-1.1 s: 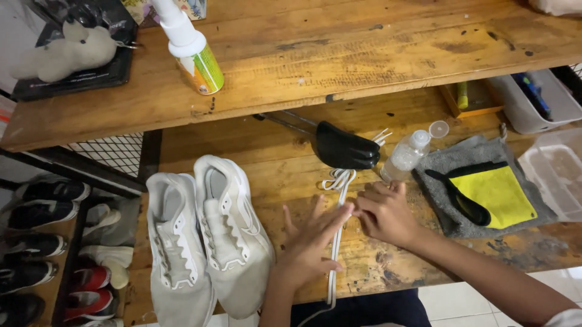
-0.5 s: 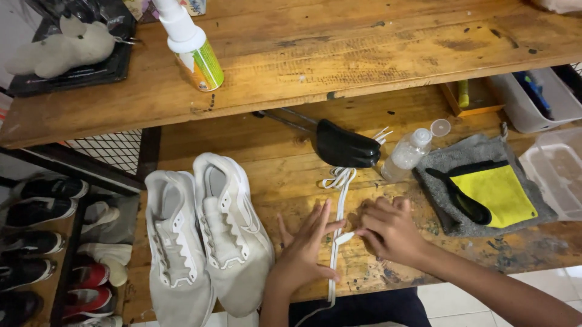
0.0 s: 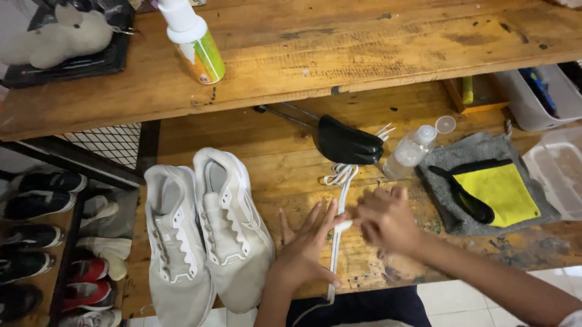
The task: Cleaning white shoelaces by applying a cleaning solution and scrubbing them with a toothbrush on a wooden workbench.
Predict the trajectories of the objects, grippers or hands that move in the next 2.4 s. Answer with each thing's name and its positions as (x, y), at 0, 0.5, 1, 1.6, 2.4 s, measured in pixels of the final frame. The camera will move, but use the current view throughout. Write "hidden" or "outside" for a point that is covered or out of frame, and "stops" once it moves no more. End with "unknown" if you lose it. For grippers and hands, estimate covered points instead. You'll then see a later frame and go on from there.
toothbrush with white head: (346, 224) (346, 223) (340, 254) (343, 243) (341, 262)

